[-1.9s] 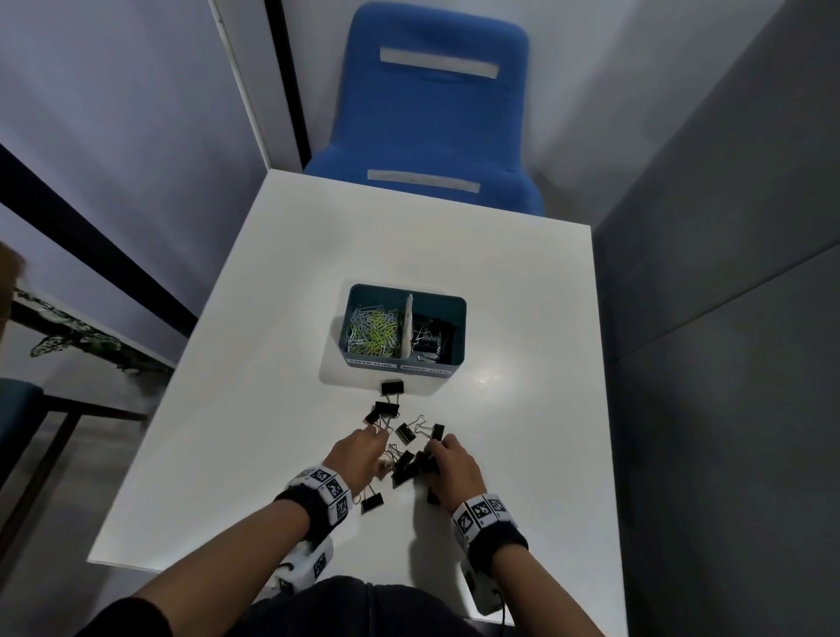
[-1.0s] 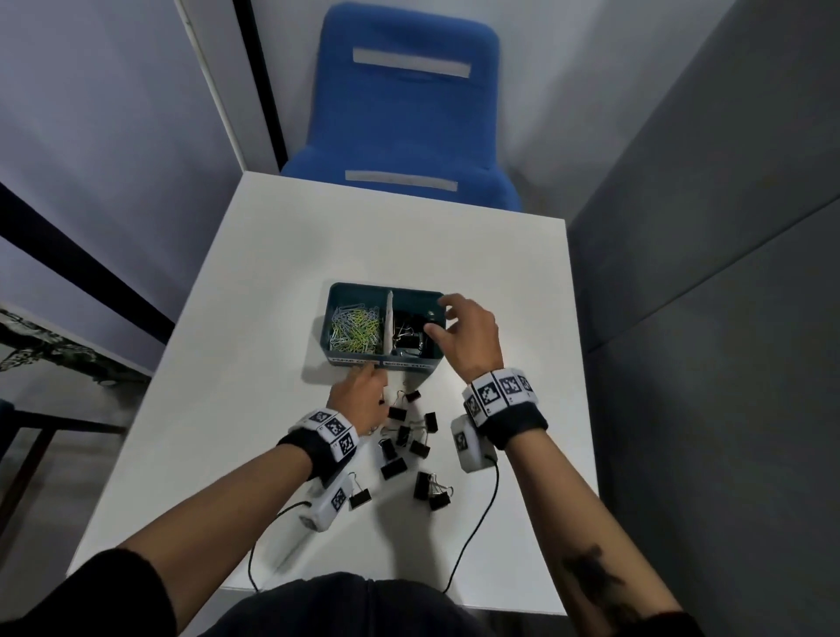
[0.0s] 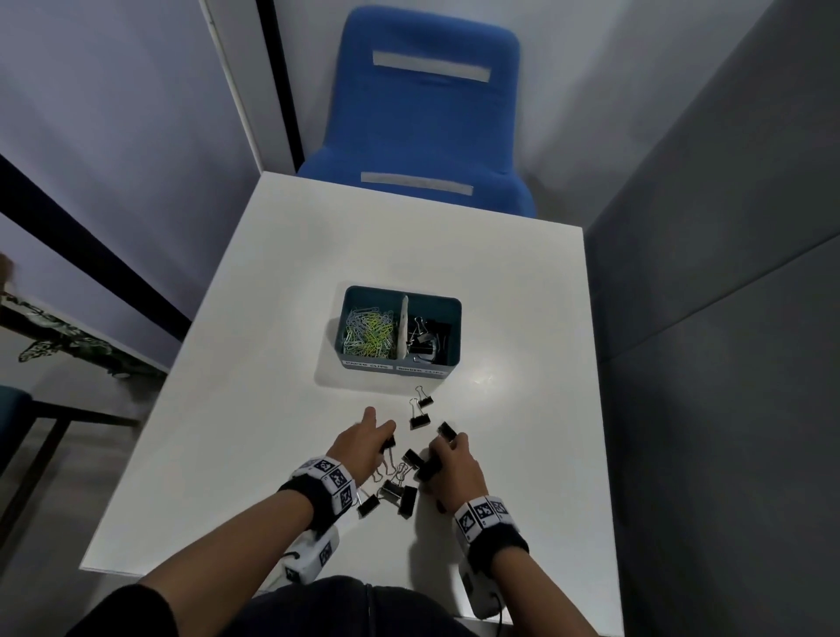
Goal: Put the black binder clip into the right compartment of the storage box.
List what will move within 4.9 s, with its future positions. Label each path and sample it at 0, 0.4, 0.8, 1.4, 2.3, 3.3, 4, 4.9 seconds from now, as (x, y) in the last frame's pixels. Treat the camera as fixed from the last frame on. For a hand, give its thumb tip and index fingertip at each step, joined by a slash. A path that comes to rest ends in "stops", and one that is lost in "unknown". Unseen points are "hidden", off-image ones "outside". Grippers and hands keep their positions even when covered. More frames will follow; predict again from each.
black binder clip: (404, 382) (416, 360) hidden hidden hidden hidden hidden hidden
black binder clip: (420, 420) (420, 420) (420, 420) (420, 420) (420, 420) (420, 420) (423, 424) (461, 467)
black binder clip: (446, 475) (455, 462) (463, 375) hidden hidden hidden hidden hidden
black binder clip: (447, 506) (447, 506) (447, 506) (447, 506) (452, 477) hidden hidden hidden
black binder clip: (391, 491) (391, 491) (391, 491) (391, 491) (391, 491) (391, 491) (390, 478) (378, 475)
black binder clip: (413, 460) (413, 460) (413, 460) (413, 460) (413, 460) (413, 460) (389, 462) (389, 452)
black binder clip: hidden (374, 453) (374, 453) (374, 453) (355, 426) (381, 435) (385, 434) hidden
left hand: (375, 453)/(386, 437) (423, 371)/(422, 368) (402, 368)/(407, 368) (353, 526)/(373, 439) (373, 461)/(380, 435) (385, 441)/(380, 411) (397, 497)/(405, 427) (417, 419)/(413, 405)
right hand: (425, 482)/(431, 462) (441, 465)/(449, 460) (456, 381)/(460, 366) (446, 512)/(434, 434) (438, 483)/(438, 458) (440, 333)/(449, 301) (438, 483)/(415, 430) (447, 468)/(449, 459)

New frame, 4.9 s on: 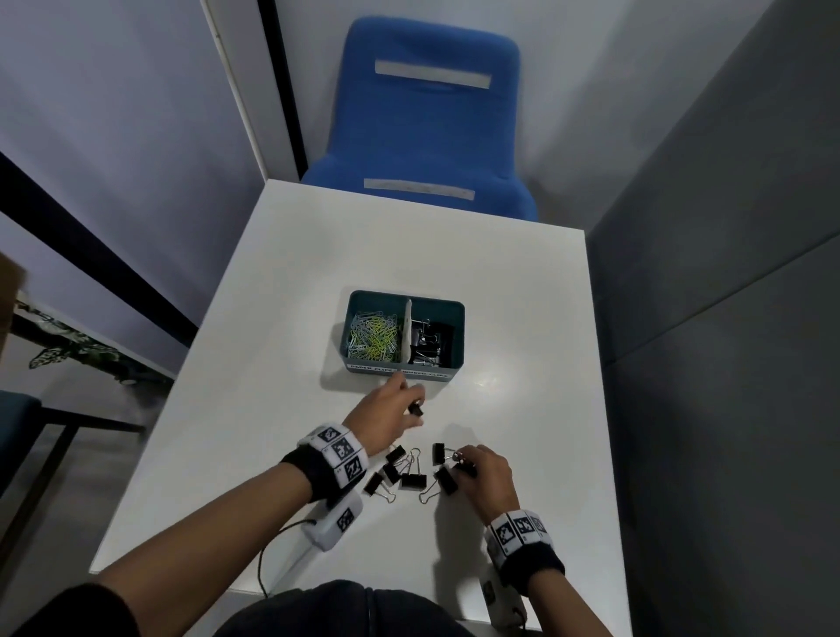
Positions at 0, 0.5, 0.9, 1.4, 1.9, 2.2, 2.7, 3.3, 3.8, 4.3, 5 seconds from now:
black binder clip: (466, 468) (469, 360) hidden hidden hidden hidden hidden hidden hidden hidden hidden
black binder clip: (438, 453) (438, 453) (438, 453) (421, 467) (437, 467) (458, 468) (460, 371) hidden hidden hidden hidden
black binder clip: (446, 481) (446, 481) (446, 481) (429, 481) (432, 488) (438, 490) (438, 490) (437, 490) (433, 491) (449, 455) hidden
black binder clip: (413, 481) (413, 481) (413, 481) (413, 481) (408, 440) (408, 432) (407, 424) stops
black binder clip: (373, 483) (373, 483) (373, 483) (373, 483) (373, 483) (373, 483) (373, 483) (373, 483) (378, 504) (366, 496) (427, 355)
black binder clip: (395, 454) (395, 454) (395, 454) (393, 451) (407, 434) (416, 421) hidden hidden hidden hidden hidden
left hand: (422, 422)/(418, 408) (422, 378)/(425, 379) (377, 505)/(379, 431) (378, 488)/(400, 447) (382, 467)/(393, 447) (410, 428)/(409, 425) (416, 381)/(420, 384) (370, 527)/(401, 475) (355, 529)/(380, 508) (373, 490)/(379, 473) (441, 358)/(437, 343)
right hand: (452, 471)/(454, 462) (454, 366)/(456, 356) (448, 437)/(457, 413) (419, 489)/(419, 456) (436, 472)/(437, 464) (455, 481)/(453, 478) (450, 377)/(448, 367) (438, 514)/(430, 463) (441, 520)/(434, 502) (443, 465)/(439, 455) (443, 467)/(450, 446)

